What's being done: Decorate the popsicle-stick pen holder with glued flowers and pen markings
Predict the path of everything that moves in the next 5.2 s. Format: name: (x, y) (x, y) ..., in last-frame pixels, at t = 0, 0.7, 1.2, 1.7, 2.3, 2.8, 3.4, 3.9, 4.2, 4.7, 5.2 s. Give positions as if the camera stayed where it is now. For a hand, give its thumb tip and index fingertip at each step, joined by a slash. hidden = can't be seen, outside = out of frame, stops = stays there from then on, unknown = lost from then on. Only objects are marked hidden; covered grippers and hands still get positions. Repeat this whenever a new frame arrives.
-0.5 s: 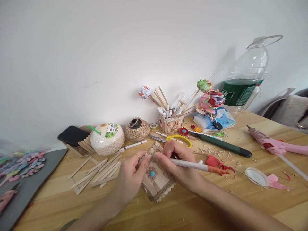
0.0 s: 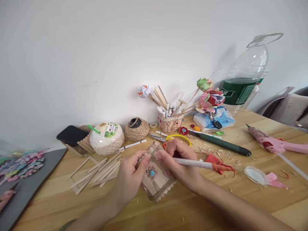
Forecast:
popsicle-stick pen holder: (157, 175) (162, 180) (163, 181) (163, 180) (158, 173) (157, 173) (158, 173) stops
white marker with orange end: (195, 164) (200, 156) (198, 156) (196, 150) (198, 154) (195, 158) (195, 156) (194, 158) (199, 153) (196, 155) (199, 157)
left hand: (151, 156)/(152, 163) (153, 164)/(152, 174) (154, 166)/(153, 174) (154, 166)/(153, 174) (148, 156)/(149, 164) (147, 157)/(148, 164) (148, 157)/(149, 164) (148, 157)/(149, 165) (147, 159)/(149, 166) (148, 159)/(149, 168) (148, 159)/(147, 169)
right hand: (159, 152)/(173, 162) (164, 148)/(180, 161) (163, 150)/(180, 162) (162, 150)/(178, 158) (165, 147)/(178, 154) (166, 153)/(179, 159) (168, 154)/(180, 160) (166, 154)/(179, 160) (170, 148)/(182, 156) (165, 147)/(179, 157) (166, 147)/(181, 157)

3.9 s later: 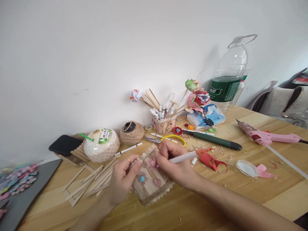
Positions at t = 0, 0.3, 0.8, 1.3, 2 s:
white marker with orange end: (184, 157) (189, 152) (185, 155) (188, 156) (189, 159)
right hand: (158, 156)/(170, 161) (161, 150)/(173, 157) (157, 149)/(169, 158) stops

